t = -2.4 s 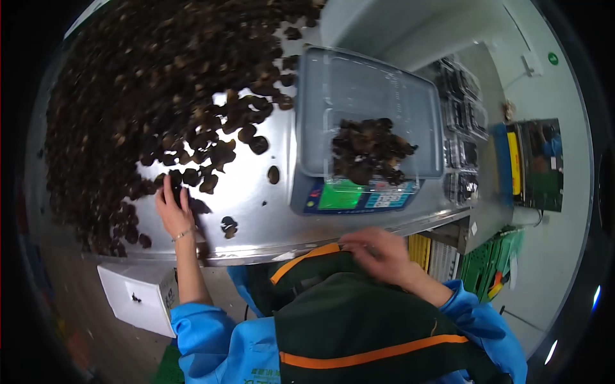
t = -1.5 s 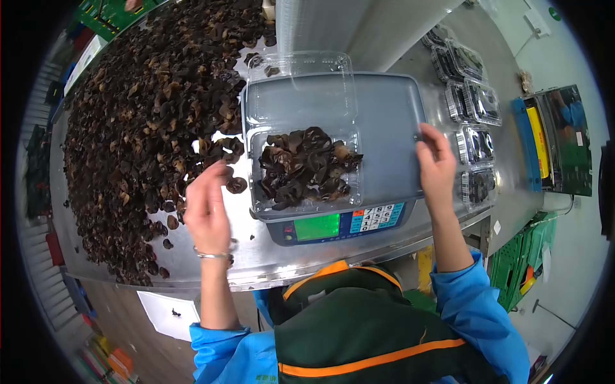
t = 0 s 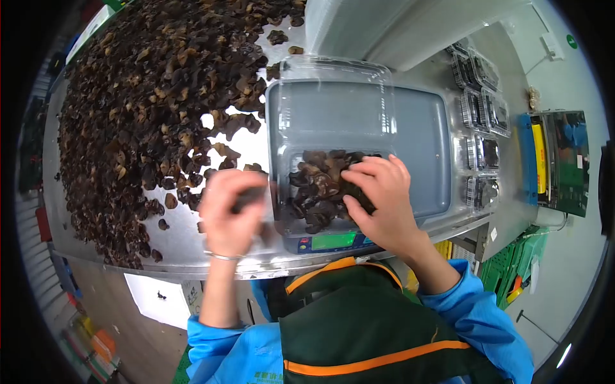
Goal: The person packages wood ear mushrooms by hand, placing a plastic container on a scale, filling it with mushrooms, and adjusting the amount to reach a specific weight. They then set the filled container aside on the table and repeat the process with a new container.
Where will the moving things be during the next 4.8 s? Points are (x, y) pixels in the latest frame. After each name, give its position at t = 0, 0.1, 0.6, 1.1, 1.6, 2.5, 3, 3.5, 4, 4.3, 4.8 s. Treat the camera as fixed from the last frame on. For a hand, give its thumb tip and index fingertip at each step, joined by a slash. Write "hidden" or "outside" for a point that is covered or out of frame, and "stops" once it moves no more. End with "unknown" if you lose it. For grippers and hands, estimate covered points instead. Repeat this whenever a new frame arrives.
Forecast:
clear plastic clamshell container: (332, 149) (334, 151) (337, 150) (340, 156) (339, 153) (337, 146) (337, 181) (430, 151) (499, 157) stops
left hand: (266, 193)/(259, 176) (333, 202)/(334, 172) (235, 198)/(232, 188) (353, 214)/(363, 183) (239, 256)/(230, 231) (176, 214)/(173, 203) (279, 214)/(275, 207) (441, 224)/(438, 206) unknown
right hand: (353, 202)/(347, 171) (364, 201)/(358, 174) (426, 205)/(425, 192) (380, 201)/(369, 187) (458, 199)/(454, 188) (400, 124)/(398, 112) (396, 218)/(402, 195) (493, 216)/(489, 192) (507, 181)/(504, 176) (478, 191)/(480, 182) (437, 176)/(427, 160)

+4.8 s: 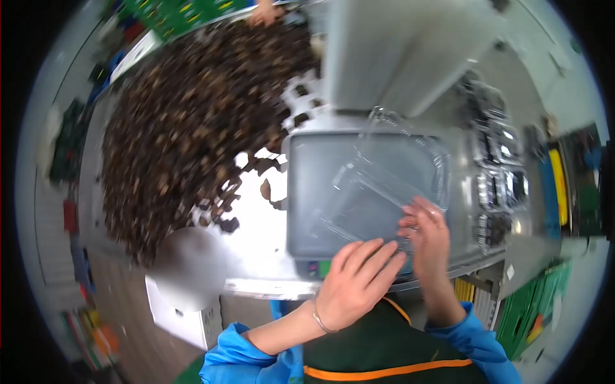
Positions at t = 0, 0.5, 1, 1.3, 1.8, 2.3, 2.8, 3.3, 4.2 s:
clear plastic clamshell container: (384, 187) (365, 180) (367, 172) (367, 172) (367, 172) (367, 172) (367, 172) (384, 187) (348, 186)
handful of wood ear mushrooms: hidden hidden (214, 194) (226, 180) (372, 211) (356, 206) (356, 206) (389, 211) (342, 215)
left hand: (375, 272)/(390, 252) (179, 229)/(155, 224) (196, 203)/(184, 181) (198, 200)/(183, 157) (357, 240)/(380, 188) (271, 276)/(262, 256) (251, 235)/(245, 218) (279, 217)/(278, 195) (249, 207)/(245, 191)
right hand: (421, 209)/(416, 196) (365, 166)/(374, 147) (189, 170)/(198, 180) (191, 153)/(199, 161) (400, 206)/(388, 199) (460, 226)/(460, 214) (364, 218)/(358, 197) (398, 228)/(401, 215) (432, 231)/(437, 213)

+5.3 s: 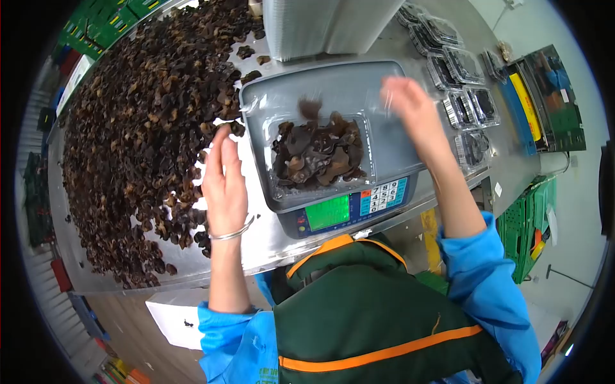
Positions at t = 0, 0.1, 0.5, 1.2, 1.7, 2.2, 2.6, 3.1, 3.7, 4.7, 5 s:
clear plastic clamshell container: (320, 144) (318, 157) (333, 151) (493, 102) stops
clear plastic clamshell container: hidden hidden hidden hidden (386, 45) (344, 129) (331, 108) stops
handful of wood ear mushrooms: (317, 154) (319, 155) (342, 147) (493, 102) stops
left hand: (247, 148)/(237, 139) (262, 169)/(261, 174) (342, 183)/(330, 171) outside (454, 89)/(470, 73) (232, 246)/(191, 236) (201, 234)/(161, 231) (185, 239)/(153, 236) (161, 210)/(154, 203) (142, 232)/(147, 218) (139, 305)/(137, 293)
right hand: (387, 96)/(388, 91) (373, 158)/(381, 148) (424, 167)/(421, 151) (510, 117)/(507, 116) (468, 139)/(469, 102) (378, 140)/(376, 123) (206, 128)/(209, 113) (197, 147)/(188, 139) (178, 145)/(177, 126) (141, 218)/(145, 215) (158, 220)/(153, 211)

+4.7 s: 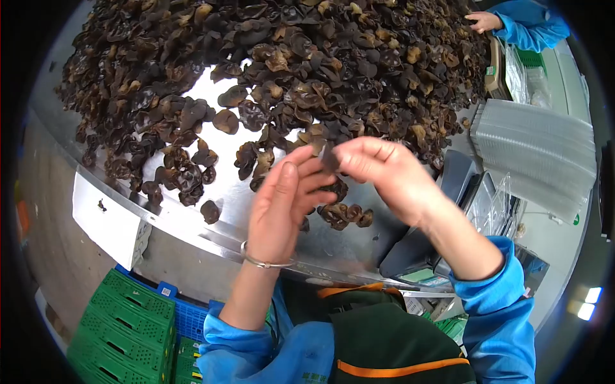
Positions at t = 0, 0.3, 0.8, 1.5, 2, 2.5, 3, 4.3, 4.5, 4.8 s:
handful of wood ear mushrooms: hidden hidden hidden (319, 189) (513, 198) (495, 258) (496, 265) stops
left hand: (285, 167)/(307, 151) (117, 244)/(121, 217) (300, 108)/(284, 64) (309, 225)/(284, 173) (501, 247)/(508, 174) (477, 266)/(501, 237) (461, 238)/(463, 228) (520, 233)/(515, 226) (500, 228)/(499, 222) (487, 219)/(491, 211)
right hand: (338, 164)/(327, 156) (354, 194)/(348, 166) (430, 89)/(450, 76) (404, 121)/(418, 125) (531, 178)/(508, 173) (503, 260)/(488, 252) (495, 277)/(498, 268) (514, 276)/(518, 260) (512, 251)/(517, 237) (505, 252)/(504, 247)

